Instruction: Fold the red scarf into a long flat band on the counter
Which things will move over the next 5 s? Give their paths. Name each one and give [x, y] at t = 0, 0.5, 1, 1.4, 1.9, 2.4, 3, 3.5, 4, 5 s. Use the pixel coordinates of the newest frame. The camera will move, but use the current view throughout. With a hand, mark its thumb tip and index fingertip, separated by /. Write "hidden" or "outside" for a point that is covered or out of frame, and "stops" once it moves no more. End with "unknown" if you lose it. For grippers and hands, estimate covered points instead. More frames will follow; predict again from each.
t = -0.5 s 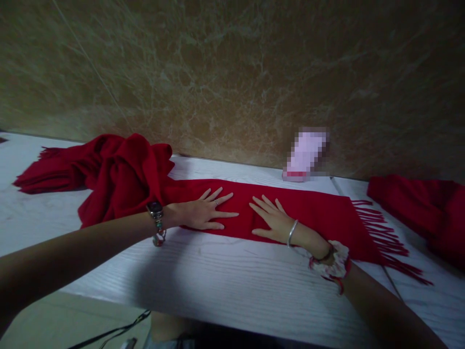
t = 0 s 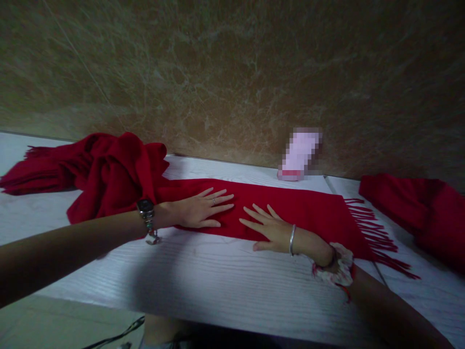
red fringed scarf: [217, 207] [217, 207] [217, 207] [217, 207] [217, 207] [217, 207] [217, 207] [217, 207] [217, 207] [207, 209]
left hand: [220, 226]/[234, 208] [214, 225]/[233, 205] [220, 237]/[236, 236] [236, 232]/[253, 213] [235, 230]/[249, 205] [223, 238]/[241, 226] [233, 225]/[248, 211] [234, 242]/[251, 238] [226, 210]/[235, 196] [229, 188]/[233, 184]
right hand: [249, 251]/[237, 221] [249, 254]/[234, 238] [269, 262]/[253, 235] [274, 234]/[262, 215] [258, 246]/[246, 224] [264, 234]/[252, 217] [266, 223]/[264, 200] [275, 209]/[276, 192] [260, 223]/[260, 200] [231, 239]/[227, 228]

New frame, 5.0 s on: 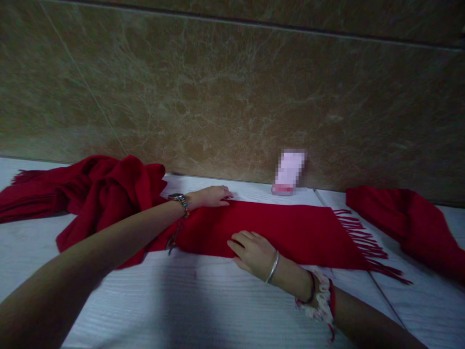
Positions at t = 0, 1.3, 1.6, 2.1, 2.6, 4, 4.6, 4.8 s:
red fringed scarf: [211, 228] [267, 214] [303, 216] [293, 232] [252, 217] [249, 225] [248, 225] [244, 220]
left hand: [227, 205]/[231, 201] [286, 175]/[289, 178] [327, 176]/[337, 179] [326, 206]/[329, 205] [263, 246]/[277, 244] [277, 256]/[284, 244] [282, 259]/[290, 256] [294, 236]/[298, 222]
right hand: [232, 258]/[227, 247] [319, 236]/[299, 221] [395, 248]/[366, 228] [372, 261]/[348, 244] [350, 252]/[322, 243] [340, 255]/[325, 251] [337, 267]/[328, 265] [328, 238]/[317, 231]

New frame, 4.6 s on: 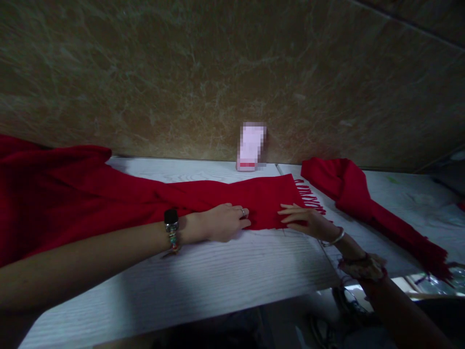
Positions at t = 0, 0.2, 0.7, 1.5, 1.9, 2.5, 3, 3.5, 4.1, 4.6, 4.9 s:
red fringed scarf: [200, 201] [197, 197] [198, 205] [203, 211] [194, 212] [191, 214] [192, 210] [189, 208] [171, 208] [174, 206] [171, 203]
left hand: [241, 228]/[249, 225] [253, 206]/[257, 193] [254, 212]/[253, 192] [230, 199]/[234, 187] [203, 189]/[207, 183] [200, 186]/[206, 184] [197, 180]/[195, 183] [192, 176]/[199, 177] [155, 193]/[165, 191] [154, 230]/[169, 212] [113, 202]/[136, 203]
right hand: [287, 226]/[281, 226] [281, 204]/[273, 199] [265, 196]/[265, 183] [257, 191]/[256, 181] [244, 183]/[240, 180] [247, 179]/[244, 182] [249, 178]/[245, 180] [234, 189]/[228, 188] [219, 200]/[211, 202] [217, 226]/[205, 221] [218, 224]/[205, 223]

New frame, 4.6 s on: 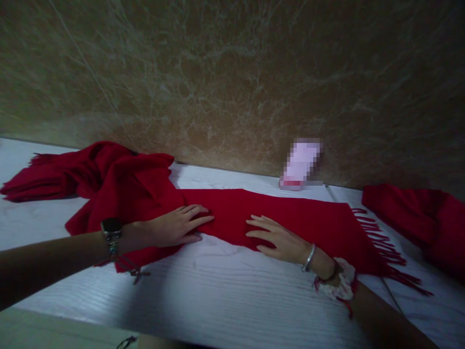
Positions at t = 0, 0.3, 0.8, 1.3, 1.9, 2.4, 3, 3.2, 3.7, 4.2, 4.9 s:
left hand: [199, 235]/[212, 220] [172, 202]/[187, 206] [194, 234]/[209, 226] [204, 228]/[219, 232] [226, 242]/[235, 239] [240, 245]/[249, 242] [242, 251]/[259, 240] [243, 251]/[258, 242] [251, 253]/[266, 239] [249, 252]/[265, 248] [240, 251]/[256, 240]
right hand: [257, 246]/[246, 237] [258, 244]/[244, 239] [257, 246]/[243, 242] [258, 248]/[244, 245] [272, 261]/[258, 249] [276, 253]/[264, 244] [302, 249]/[281, 238] [303, 246]/[289, 239] [315, 259]/[305, 258] [311, 253]/[301, 243] [252, 191]/[248, 191]

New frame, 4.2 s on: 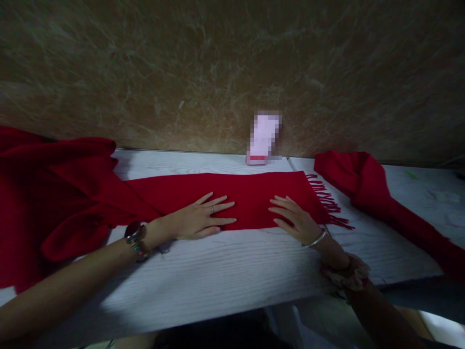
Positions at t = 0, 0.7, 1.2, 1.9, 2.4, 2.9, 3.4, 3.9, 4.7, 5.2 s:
red fringed scarf: [183, 196] [185, 195] [181, 193] [183, 194] [181, 193] [182, 192] [188, 205] stops
left hand: [219, 230]/[235, 223] [210, 232]/[226, 219] [205, 233]/[221, 219] unknown
right hand: [275, 218]/[266, 212] [218, 172]/[215, 173] [211, 177]/[208, 176] [207, 175]/[203, 174] [208, 173]/[206, 174] [223, 176]/[220, 175] [227, 192]/[226, 176] unknown

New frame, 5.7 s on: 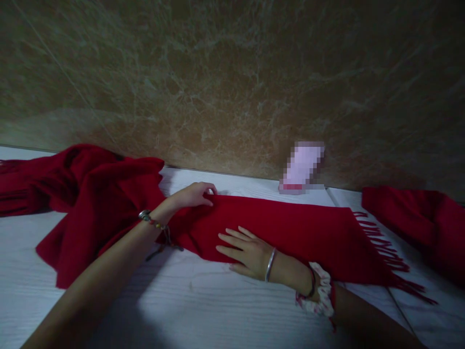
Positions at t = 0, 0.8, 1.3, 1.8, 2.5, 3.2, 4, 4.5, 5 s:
red fringed scarf: [211, 227] [208, 226] [211, 232] [211, 232] [211, 232] [212, 231] [228, 228] [286, 234] [277, 249]
left hand: [211, 205]/[215, 199] [206, 202]/[202, 202] [218, 213]/[226, 196] [226, 232]/[231, 207] [243, 220]/[249, 207] [237, 205]/[237, 202] [261, 189]/[256, 190] [333, 177]/[337, 181] [338, 204]/[341, 205]
right hand: [226, 271]/[215, 251] [227, 267]/[214, 256] [233, 248]/[225, 228] [244, 239]/[244, 211] [299, 220]/[299, 205] [237, 260]/[230, 255] [272, 262]/[262, 257] [417, 266]/[386, 252] [402, 273]/[374, 259]

